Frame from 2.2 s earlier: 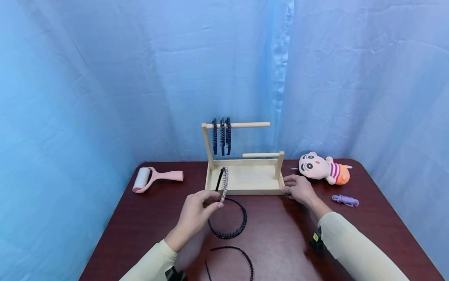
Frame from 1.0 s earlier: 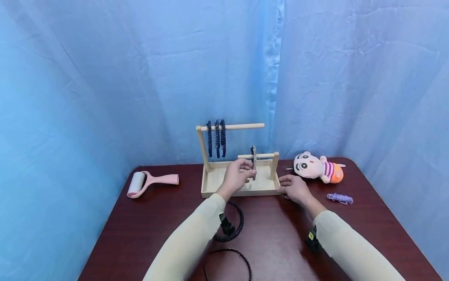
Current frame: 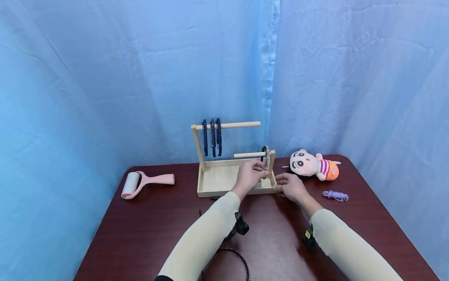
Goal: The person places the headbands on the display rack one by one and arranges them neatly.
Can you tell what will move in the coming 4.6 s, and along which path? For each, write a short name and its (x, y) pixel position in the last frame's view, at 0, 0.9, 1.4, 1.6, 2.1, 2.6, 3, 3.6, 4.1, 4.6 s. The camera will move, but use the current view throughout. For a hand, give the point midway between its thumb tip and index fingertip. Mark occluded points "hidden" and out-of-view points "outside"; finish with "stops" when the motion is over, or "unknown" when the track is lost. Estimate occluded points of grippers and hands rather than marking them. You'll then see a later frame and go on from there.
black toothed headband: (229, 237) (229, 237) (229, 237) (229, 237) (233, 232) (232, 232) (230, 231) (229, 227) (234, 213) (235, 187)
left hand: (270, 169) (239, 188) (225, 214) (223, 222) (225, 230) (221, 235) (221, 238) (220, 234) (226, 223) (232, 201)

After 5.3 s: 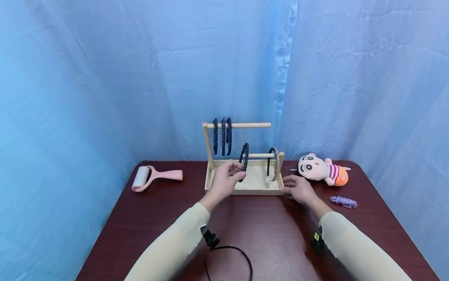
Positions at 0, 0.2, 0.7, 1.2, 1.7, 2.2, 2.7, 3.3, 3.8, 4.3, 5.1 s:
black toothed headband: (246, 158) (251, 156) (261, 159) (267, 161) stops
left hand: (248, 170) (253, 166) (265, 166) (270, 168) (271, 167) (269, 168) (253, 178) (239, 233) (235, 275) outside outside

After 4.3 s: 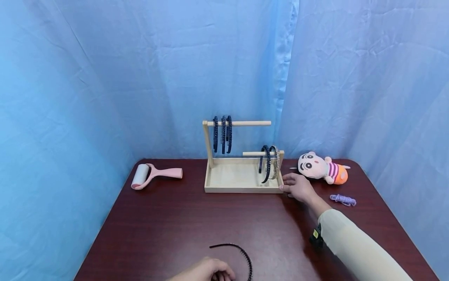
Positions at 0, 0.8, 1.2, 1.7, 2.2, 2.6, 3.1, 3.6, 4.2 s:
pink-beaded black headband: (249, 260) (249, 260) (249, 260) (247, 257) (242, 239) (241, 219) (241, 185) (240, 165) (252, 156)
left hand: outside outside outside (235, 278) (236, 259) (239, 238) (243, 203) (244, 176) (255, 165)

